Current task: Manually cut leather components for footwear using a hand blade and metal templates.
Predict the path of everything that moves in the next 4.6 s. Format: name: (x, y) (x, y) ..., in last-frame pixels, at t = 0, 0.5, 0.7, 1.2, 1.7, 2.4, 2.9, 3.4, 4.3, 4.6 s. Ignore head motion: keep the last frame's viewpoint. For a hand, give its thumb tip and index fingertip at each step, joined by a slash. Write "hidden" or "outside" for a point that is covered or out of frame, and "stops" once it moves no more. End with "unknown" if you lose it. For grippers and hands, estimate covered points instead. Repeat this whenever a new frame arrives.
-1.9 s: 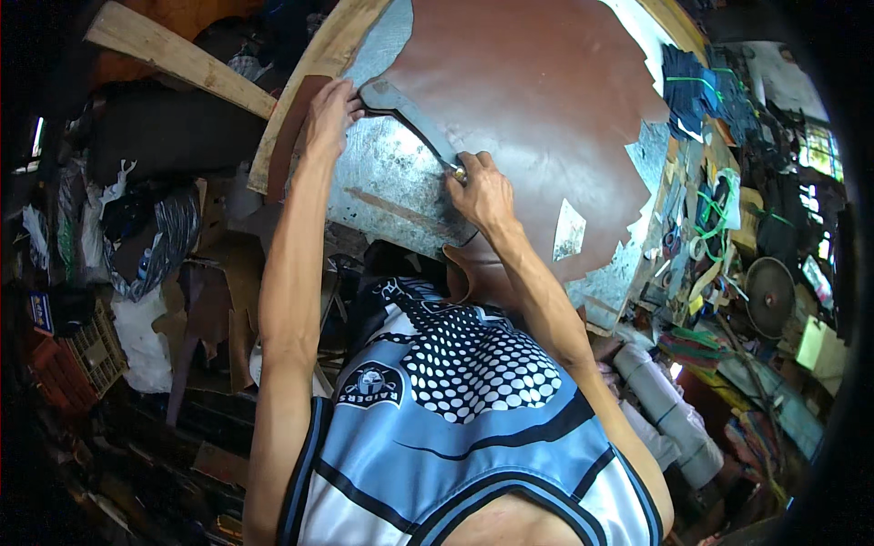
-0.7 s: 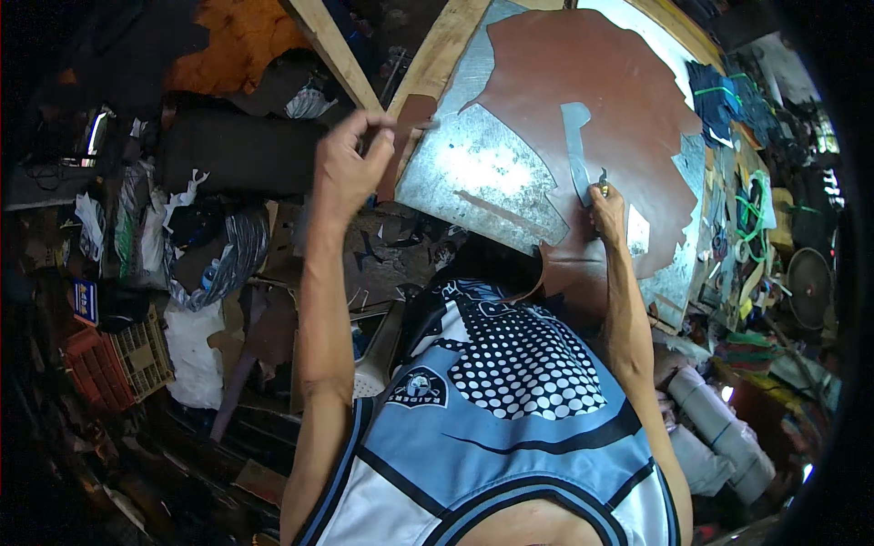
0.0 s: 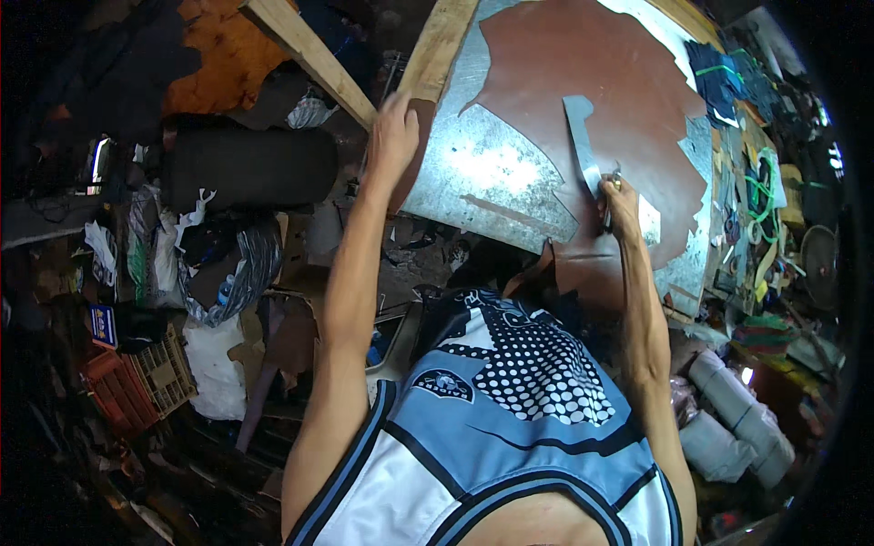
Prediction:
large brown leather hide: (594, 116) (594, 116) (594, 116) (594, 116) (594, 116) (594, 116) (594, 116) (594, 116) (595, 139) (564, 122)
curved brown leather piece: (415, 153) (425, 129) (388, 169) (387, 148) (734, 123) (713, 160) stops
curved metal template: (580, 139) (477, 141) (484, 150) (638, 213) (642, 213) (653, 213) (722, 154) stops
hand cutting blade: (615, 183) (517, 180) (527, 192) (652, 268) (656, 256) (664, 259) (706, 214) (668, 263) (660, 276) (634, 249)
left hand: (423, 115)/(411, 93) (430, 152)/(407, 132) (427, 110)/(440, 92) (382, 100)/(386, 95) (721, 96)/(713, 92) (624, 134)/(616, 114) (546, 211)/(530, 180) (520, 161)/(503, 153) (490, 90)/(488, 88) (461, 42)/(456, 37)
right hand: (603, 183)/(599, 187) (503, 185)/(501, 187) (527, 198)/(522, 197) (646, 263)/(642, 261) (653, 260)/(647, 262) (663, 255)/(654, 257) (708, 192)/(702, 197) (665, 258)/(675, 252) (660, 249)/(658, 255) (635, 217)/(634, 224)

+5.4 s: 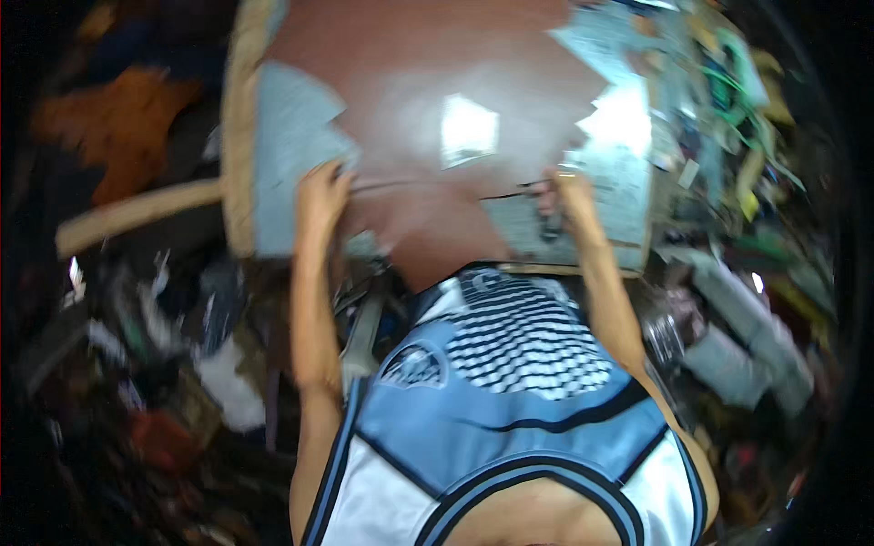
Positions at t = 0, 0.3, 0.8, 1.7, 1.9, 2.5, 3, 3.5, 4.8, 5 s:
large brown leather hide: (437, 96) (448, 63) (423, 85) stops
curved metal template: (649, 18) (649, 18) (649, 18) (649, 18) (649, 18) (674, 35) (600, 35) (373, 113) (369, 130) (369, 135)
hand cutting blade: (553, 205) (543, 212) (679, 129) (674, 76) (671, 61) (656, 95) (634, 137) (449, 160) (464, 239) (454, 206)
blue-handled scissors: (673, 123) (673, 123) (668, 118) (645, 133) (645, 133) hidden hidden hidden hidden hidden
left hand: (346, 176)/(334, 167) (332, 195)/(314, 202) (308, 190)/(280, 167) (385, 195)/(354, 172) (387, 195)/(355, 172) (402, 198)/(373, 168) (369, 202)/(342, 180) (356, 195)/(355, 184) (363, 141)/(329, 106) (363, 137)/(335, 104)
right hand: (540, 168)/(538, 176) (533, 183)/(527, 192) (669, 131)/(681, 130) (668, 141)/(676, 137) (667, 62)/(673, 63) (674, 58)/(679, 63) (627, 96)/(625, 87) (416, 147)/(417, 139) (453, 237)/(447, 226) (454, 212)/(441, 181)

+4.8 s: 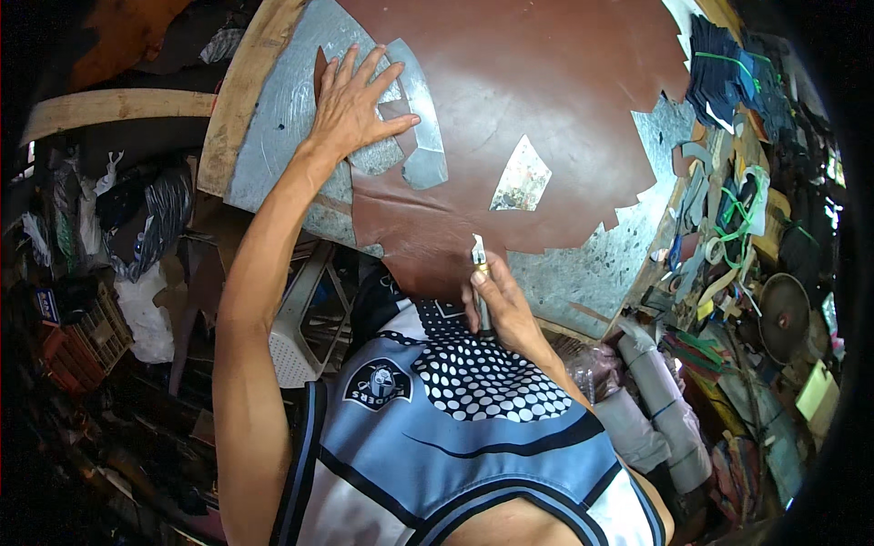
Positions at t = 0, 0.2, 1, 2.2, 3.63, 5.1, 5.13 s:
curved metal template: (423, 112) (423, 118) (434, 132) (427, 103) (439, 121) stops
hand cutting blade: (481, 277) (486, 242) (405, 62) (424, 118) (423, 171) (424, 202) (425, 201)
left hand: (413, 121)/(395, 64) (417, 117)/(404, 67) (479, 6)/(429, 29) (408, 113)/(425, 81) (428, 141)/(429, 82) (426, 152)/(424, 98) (426, 154)/(422, 97)
right hand: (474, 273)/(466, 254) (485, 248)/(484, 210) (414, 74)/(411, 58) (434, 129)/(433, 112) (417, 183)/(434, 169) (424, 215)/(430, 191) (425, 215)/(430, 191)

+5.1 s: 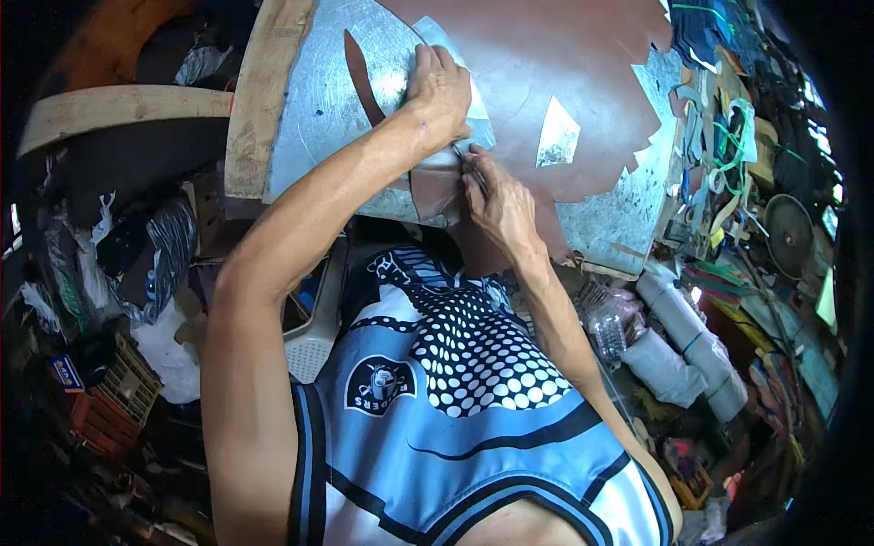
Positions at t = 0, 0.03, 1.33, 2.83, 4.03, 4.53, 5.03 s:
hand cutting blade: (468, 167) (469, 166) (486, 161) (470, 47) (502, 121) (521, 178) (509, 36)
left hand: (456, 120)/(446, 69) (456, 122)/(444, 69) (452, 134)/(439, 67) (465, 126)/(450, 65) (466, 128)/(443, 48) stops
right hand: (471, 179)/(471, 155) (472, 179)/(472, 156) (505, 171)/(488, 155) (478, 55)/(471, 36) (505, 129)/(504, 113) (522, 184)/(522, 166) (514, 42)/(507, 29)

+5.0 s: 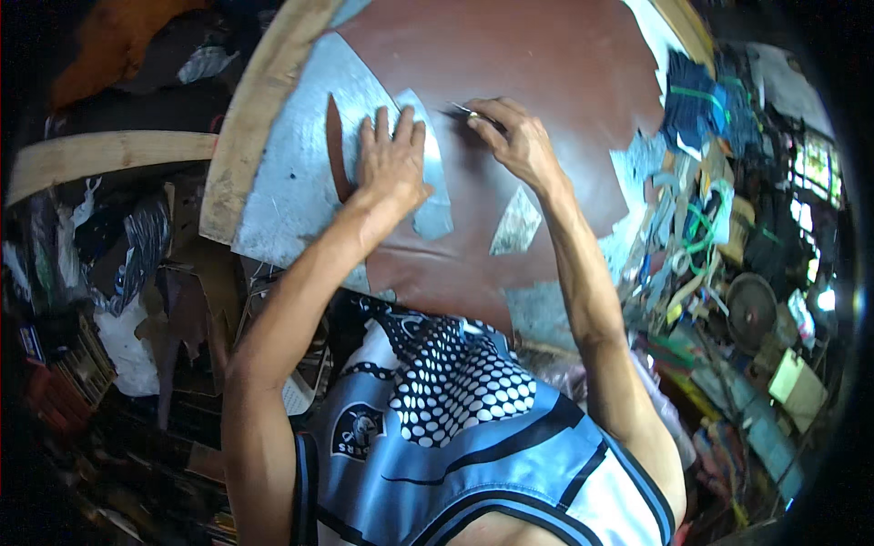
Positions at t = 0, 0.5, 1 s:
hand cutting blade: (475, 116) (418, 88) (422, 90)
right hand: (479, 124)/(475, 108) (422, 92)/(408, 86) (429, 93)/(411, 85)

